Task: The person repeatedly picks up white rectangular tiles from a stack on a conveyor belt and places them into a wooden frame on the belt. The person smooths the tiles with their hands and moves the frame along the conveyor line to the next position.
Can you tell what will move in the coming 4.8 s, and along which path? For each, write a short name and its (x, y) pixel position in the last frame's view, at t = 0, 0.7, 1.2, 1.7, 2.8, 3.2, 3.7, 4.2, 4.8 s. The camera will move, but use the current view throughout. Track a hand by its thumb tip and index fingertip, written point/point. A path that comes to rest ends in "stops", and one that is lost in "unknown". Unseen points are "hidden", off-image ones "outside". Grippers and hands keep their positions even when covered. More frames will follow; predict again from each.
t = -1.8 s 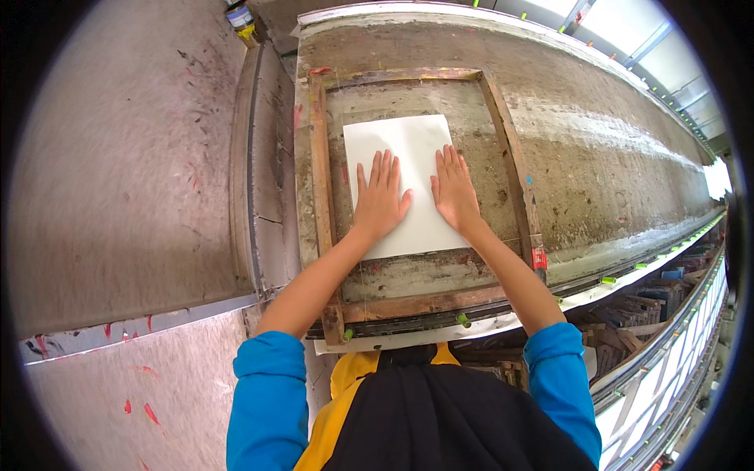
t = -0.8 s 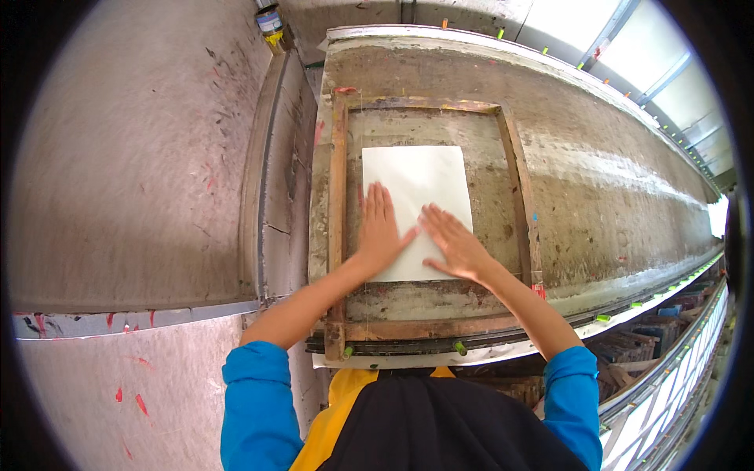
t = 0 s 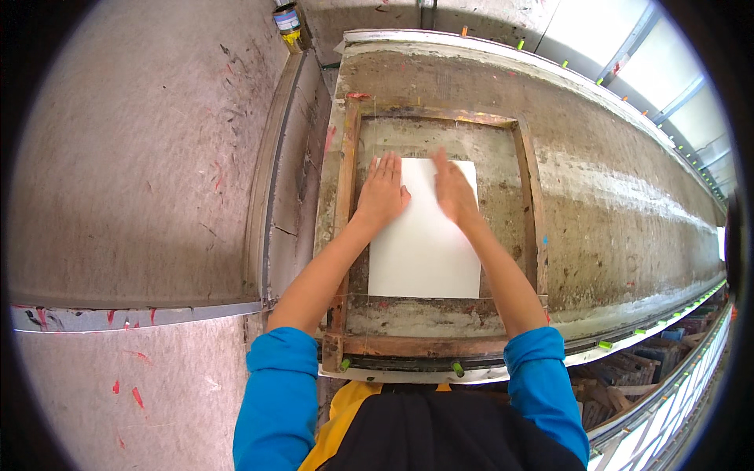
wooden frame: (439, 228) (439, 228) (439, 228) (442, 222) (561, 197) (567, 224) (566, 235) (567, 236) (573, 235)
left hand: (401, 188)/(395, 156) (433, 287)/(427, 233) (438, 296)/(449, 250) (356, 235)/(333, 219) (507, 202)/(473, 175) (522, 234)/(496, 217) (526, 241)/(508, 227) (521, 240)/(504, 223) (523, 249)/(512, 217)
right hand: (441, 180)/(441, 151) (446, 275)/(458, 228) (452, 297)/(451, 253) (528, 251)/(554, 226) (628, 230)/(643, 211) (621, 246)/(631, 228) (613, 249)/(623, 234) stops

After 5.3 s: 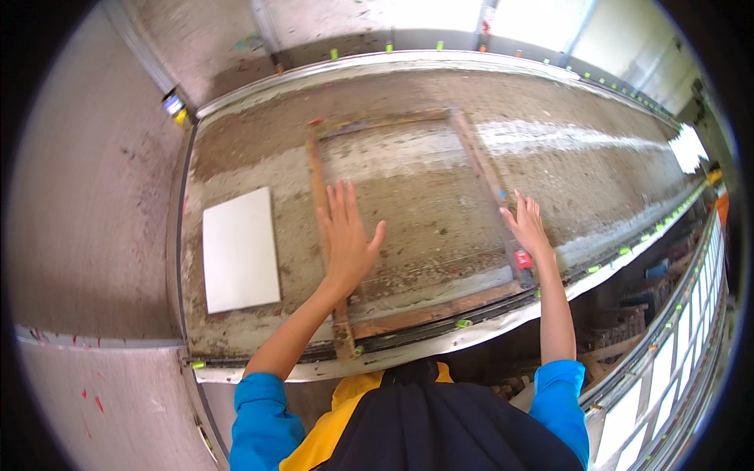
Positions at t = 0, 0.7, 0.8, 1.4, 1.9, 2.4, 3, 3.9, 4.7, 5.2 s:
left hand: (380, 222)/(351, 184) (591, 312)/(601, 301) (587, 311)/(595, 300) (593, 285)/(592, 276) (597, 270)/(593, 268) (632, 251)/(628, 251) (657, 238)/(654, 237) (709, 164)/(710, 162) (703, 153)/(703, 149) (704, 147)/(701, 144)
right hand: (507, 212)/(519, 192) (573, 336)/(572, 333) (566, 338)/(565, 336) (591, 315)/(587, 318) (605, 302)/(603, 304) (639, 272)/(637, 274) (658, 252)/(656, 253) (709, 191)/(707, 189) (704, 153)/(704, 148) (703, 151)/(704, 148)

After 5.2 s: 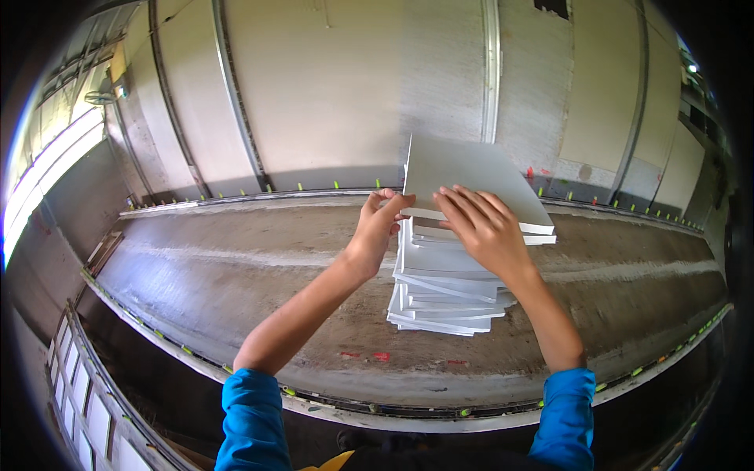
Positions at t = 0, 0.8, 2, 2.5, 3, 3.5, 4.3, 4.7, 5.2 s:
white rectangular tile: (469, 181) (123, 317) (108, 324) (91, 314) (87, 291) (80, 284) (88, 260) (109, 246) (112, 256)
left hand: (400, 191)/(402, 192) (141, 392)/(116, 369) (100, 342)/(95, 340) (84, 328)/(82, 328) (80, 303)/(78, 303) (73, 295)/(72, 291) (79, 270)/(81, 268) (90, 256)/(91, 253) (99, 256)/(101, 253)
right hand: (443, 224)/(442, 197) (155, 306)/(148, 283) (117, 310)/(121, 311) (99, 300)/(101, 302) (93, 279)/(96, 282) (86, 273)/(88, 274) (93, 250)/(95, 251) (106, 242)/(111, 241) (107, 251)/(112, 248)

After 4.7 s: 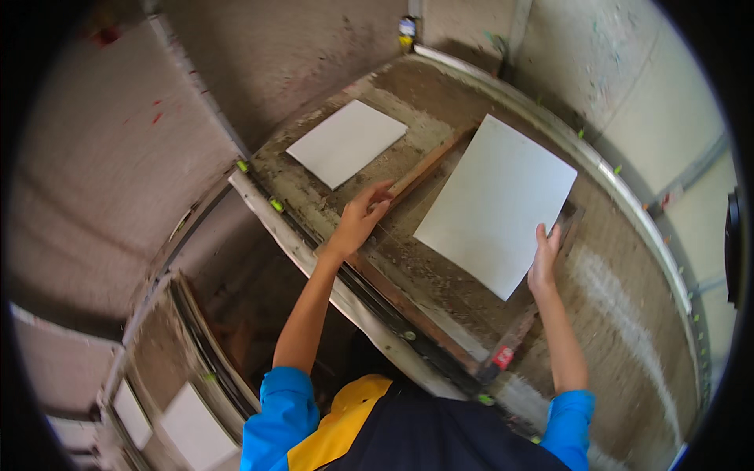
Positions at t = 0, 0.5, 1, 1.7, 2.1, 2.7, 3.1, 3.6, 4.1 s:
white rectangular tile: (498, 205) (481, 228) (474, 235) (464, 225) stops
left hand: (386, 205)/(391, 186) (415, 202)/(425, 191) (427, 203)/(434, 194) (425, 210)/(429, 201) (423, 211)/(427, 205) (422, 210)/(427, 205) (422, 209)/(425, 205) (432, 230)/(427, 217) (470, 220)/(473, 189)
right hand: (542, 224)/(544, 218) (521, 247)/(538, 246) (514, 250)/(530, 249) (506, 250)/(523, 246) (506, 254)/(522, 248) (501, 252)/(520, 246) (499, 254)/(517, 248) (497, 255)/(517, 249) (491, 247)/(512, 235)

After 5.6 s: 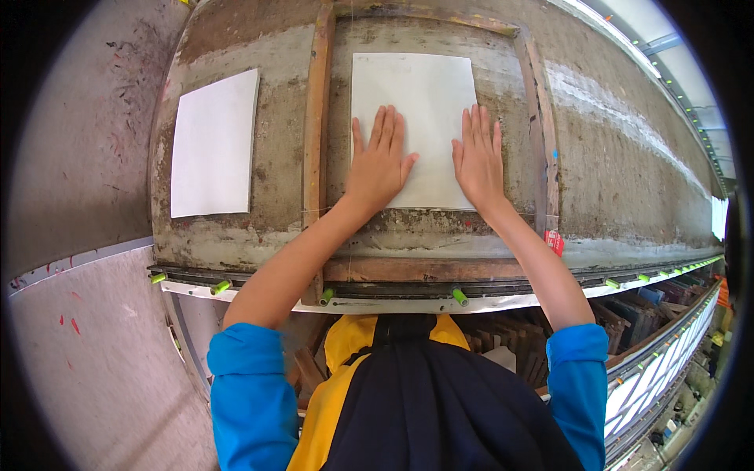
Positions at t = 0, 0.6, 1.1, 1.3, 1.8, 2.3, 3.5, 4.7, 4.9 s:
wooden frame: (429, 139) (429, 139) (429, 139) (429, 139) (429, 139) (429, 139) (429, 139) (529, 79) (569, 114)
left hand: (413, 154)/(399, 117) (420, 163)/(417, 126) (407, 78)/(391, 49) (391, 81)/(361, 55) (411, 121)/(382, 84) (422, 179)/(412, 137) (401, 92)/(362, 58) (407, 48)/(362, 6) (498, 90)/(456, 38)
right hand: (456, 141)/(468, 111) (426, 158)/(434, 123) (412, 76)/(418, 42) (444, 82)/(460, 53) (452, 114)/(463, 83) (427, 183)/(423, 145) (449, 84)/(464, 56) (615, 105)/(635, 86) (627, 138)/(642, 120)

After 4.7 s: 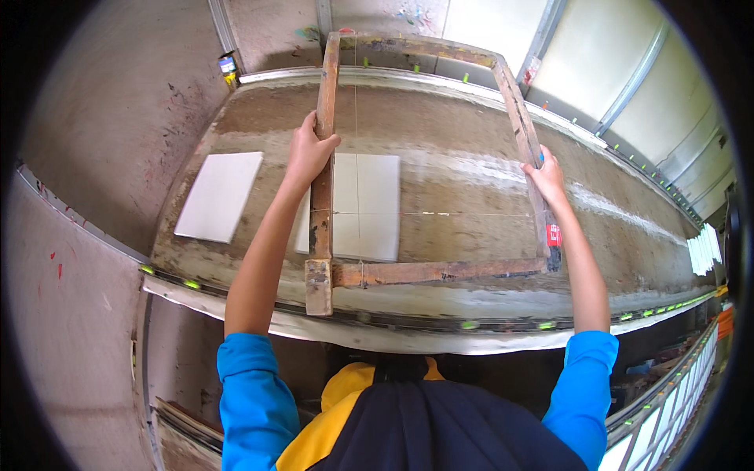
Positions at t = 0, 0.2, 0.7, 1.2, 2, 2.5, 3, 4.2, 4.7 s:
wooden frame: (429, 158) (471, 182) (489, 220) (499, 233) (502, 233) (508, 229) (508, 229) hidden hidden
left hand: (336, 139)/(319, 115) (393, 163)/(370, 134) (425, 204)/(405, 181) (443, 214)/(426, 190) (442, 221)/(430, 194) (557, 235)/(556, 195) (611, 370)/(618, 363) (606, 346)/(603, 345) (648, 331)/(646, 331)
right hand: (521, 167)/(540, 145) (545, 196)/(560, 176) (547, 233)/(561, 215) (556, 246)/(569, 228) (559, 246)/(572, 231) (596, 264)/(606, 253) (592, 385)/(592, 384) (601, 372)/(598, 374) (644, 351)/(643, 351)

